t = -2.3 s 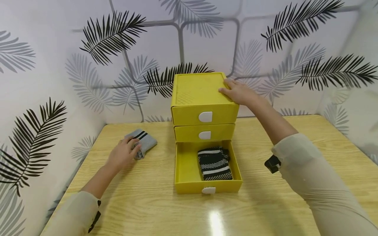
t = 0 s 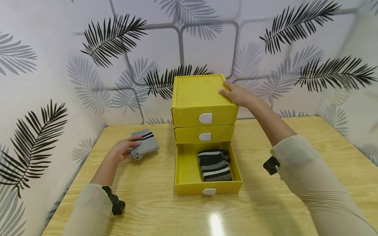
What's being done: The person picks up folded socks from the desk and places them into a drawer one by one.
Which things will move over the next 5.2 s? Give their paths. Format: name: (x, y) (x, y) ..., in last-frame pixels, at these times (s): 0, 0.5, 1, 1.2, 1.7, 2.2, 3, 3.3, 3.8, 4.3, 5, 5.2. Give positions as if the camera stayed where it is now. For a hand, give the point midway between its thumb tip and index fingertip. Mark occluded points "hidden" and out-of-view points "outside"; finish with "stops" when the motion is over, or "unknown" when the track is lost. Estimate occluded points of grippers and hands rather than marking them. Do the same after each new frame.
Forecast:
gray folded socks with black stripes: (145, 144) (150, 146) (155, 152) (159, 156) (177, 159) (191, 163) (201, 163) (195, 160) stops
yellow drawer with white handle: (209, 176) (209, 176) (209, 176) (209, 176) (209, 176) (209, 176) (209, 176) (209, 176) (209, 176) (209, 176) (206, 168) (205, 163)
left hand: (146, 138) (151, 141) (155, 145) (159, 148) (174, 151) (187, 153) (197, 155) (190, 149) (204, 167) (218, 187) (211, 172) (210, 166)

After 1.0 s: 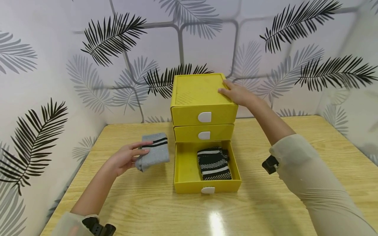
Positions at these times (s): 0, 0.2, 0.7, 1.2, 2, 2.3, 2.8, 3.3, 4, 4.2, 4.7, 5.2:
gray folded socks with black stripes: (154, 151) (158, 154) (175, 157) (190, 161) (199, 161) (193, 159) stops
yellow drawer with white handle: (207, 175) (207, 175) (207, 175) (207, 175) (207, 175) (207, 175) (207, 175) (207, 175) (205, 167) (205, 162) (204, 156) (204, 152)
left hand: (154, 144) (159, 147) (174, 150) (187, 152) (197, 154) (189, 148) (203, 166) (217, 186) (210, 171) (210, 165) (209, 158) (209, 153)

